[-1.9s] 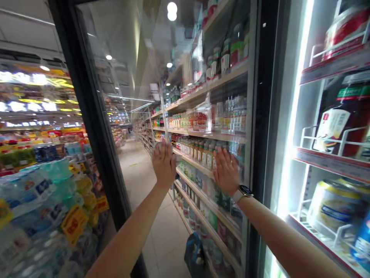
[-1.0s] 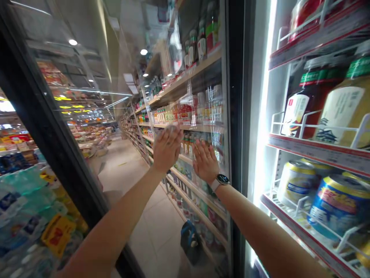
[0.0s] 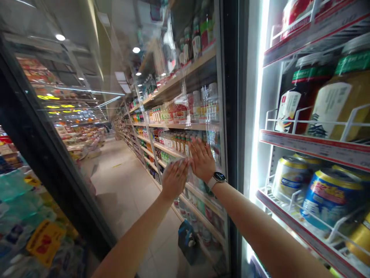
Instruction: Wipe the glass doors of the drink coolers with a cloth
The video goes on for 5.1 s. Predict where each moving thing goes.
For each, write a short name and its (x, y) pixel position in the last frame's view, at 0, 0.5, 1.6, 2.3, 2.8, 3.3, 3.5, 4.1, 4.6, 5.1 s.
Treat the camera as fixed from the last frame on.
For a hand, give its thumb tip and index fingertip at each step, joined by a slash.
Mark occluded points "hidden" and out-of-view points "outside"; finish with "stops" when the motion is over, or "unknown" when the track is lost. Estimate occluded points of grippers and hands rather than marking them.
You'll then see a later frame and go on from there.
white cloth: (179, 167) (173, 160) (166, 150) (166, 178) (172, 202) (170, 176) (177, 203) (168, 178) (161, 165) (177, 201)
left hand: (185, 175)/(191, 164) (174, 172)/(183, 162) (175, 158)/(176, 145) (174, 184)/(176, 174) (179, 206)/(182, 197) (179, 180)/(180, 170) (183, 210)/(187, 200) (177, 182)/(177, 172) (171, 175)/(170, 163) (182, 208)/(187, 199)
right hand: (191, 158)/(188, 143) (190, 158)/(188, 143) (190, 158)/(188, 143) (186, 181)/(184, 168) stops

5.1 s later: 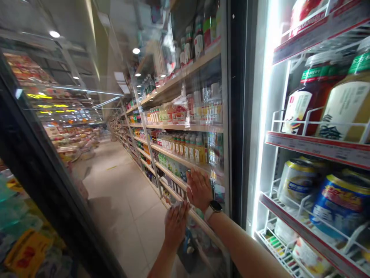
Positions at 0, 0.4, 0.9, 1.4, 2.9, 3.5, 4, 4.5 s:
white cloth: (178, 208) (167, 160) (170, 208) (155, 185) (168, 182) (180, 197) (183, 196) (180, 198)
left hand: (183, 216)/(189, 205) (176, 169)/(176, 156) (174, 214)/(180, 203) (165, 192)/(164, 182) (179, 187)/(179, 175) (185, 209)/(189, 200) (183, 208)/(188, 198) (168, 206)/(168, 194)
right hand: (188, 188)/(185, 173) (190, 187)/(186, 173) (189, 188)/(186, 174) (190, 188)/(186, 174) (190, 189)/(187, 175) (190, 189)/(186, 175) (183, 219)/(179, 199) (175, 213)/(180, 196)

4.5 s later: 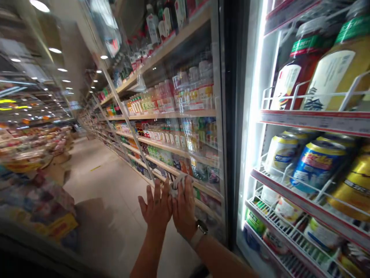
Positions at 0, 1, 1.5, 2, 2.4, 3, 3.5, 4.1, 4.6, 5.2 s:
white cloth: (179, 185) (187, 165) (194, 203) (182, 175) (188, 181) (199, 200) (176, 169) (161, 207) (143, 214) (128, 201)
left hand: (167, 196)/(166, 185) (171, 194)/(167, 182) (171, 192)/(168, 182) (169, 191)/(166, 181) (169, 190)/(167, 179) (169, 192)/(167, 181) (163, 201)/(162, 187) (111, 215)/(95, 203) (112, 212)/(91, 202) (112, 220)/(91, 205)
right hand: (175, 201)/(179, 184) (182, 177)/(182, 162) (194, 210)/(187, 201) (181, 186)/(173, 175) (188, 191)/(177, 182) (200, 208)/(191, 200) (175, 180)/(163, 169) (160, 214)/(148, 205) (147, 223)/(135, 218) (130, 212)/(114, 203)

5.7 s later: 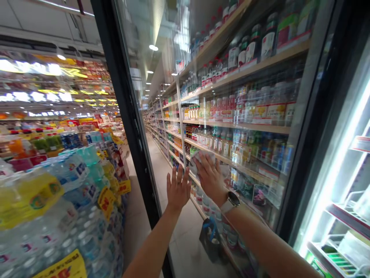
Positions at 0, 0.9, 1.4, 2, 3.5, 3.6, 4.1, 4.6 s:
white cloth: (201, 162) (196, 168) (192, 206) (189, 205) (183, 181) (185, 205) (190, 158) (189, 211)
left hand: (189, 181)/(188, 170) (184, 185)/(179, 170) (178, 180)/(172, 166) (175, 179)/(172, 167) stops
right hand: (200, 173)/(192, 162) (195, 179)/(185, 168) (197, 210)/(186, 203) (195, 212)/(183, 204) (185, 190)/(177, 180) (189, 207)/(179, 198) (192, 171)/(184, 155) (197, 217)/(183, 207)

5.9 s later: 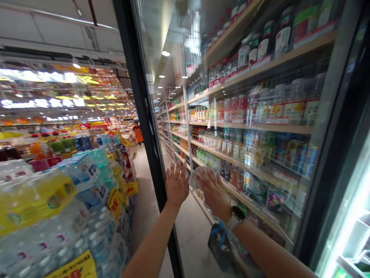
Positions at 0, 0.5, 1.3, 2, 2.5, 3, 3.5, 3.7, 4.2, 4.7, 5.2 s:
white cloth: (200, 178) (238, 156) (256, 185) (246, 203) (252, 187) (261, 157) (253, 213) (251, 188) (243, 203) (259, 150) (243, 208)
left hand: (186, 177)/(185, 165) (190, 173)/(189, 161) (231, 186)/(235, 176) (231, 186)/(234, 175) (229, 185)/(233, 175) (230, 185)/(233, 175) (230, 188)/(234, 177) stops
right hand: (207, 187)/(195, 178) (238, 167)/(230, 152) (257, 197)/(247, 179) (243, 207)/(240, 192) (250, 198)/(246, 183) (256, 170)/(259, 153) (254, 222)/(251, 206) (252, 197)/(253, 182) (241, 210)/(237, 196) (253, 164)/(254, 148) (244, 214)/(239, 202)

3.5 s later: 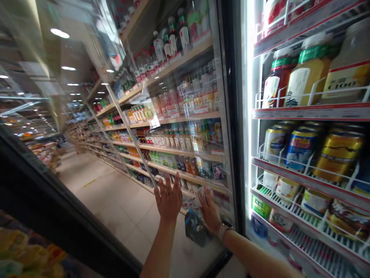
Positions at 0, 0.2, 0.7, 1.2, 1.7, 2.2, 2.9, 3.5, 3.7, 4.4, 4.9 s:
white cloth: (202, 198) (195, 178) (194, 194) (189, 145) (194, 199) (198, 165) (210, 150) (217, 156) (216, 130) (220, 155) (226, 166)
left hand: (178, 188)/(177, 177) (178, 188)/(177, 177) (179, 188)/(178, 178) (179, 190)/(178, 179) (178, 189)/(177, 178) (175, 185)/(175, 175) (178, 187)/(177, 177) (178, 188)/(177, 178) (186, 181)/(185, 169) (202, 170)/(201, 156) (200, 171)/(200, 158)
right hand: (205, 205)/(199, 194) (198, 186)/(194, 174) (194, 202)/(186, 192) (189, 158)/(183, 145) (197, 203)/(189, 197) (199, 176)/(195, 164) (210, 160)/(209, 145) (216, 163)/(216, 150) (215, 141)/(215, 125) (218, 159)/(220, 146) (225, 172)/(226, 160)

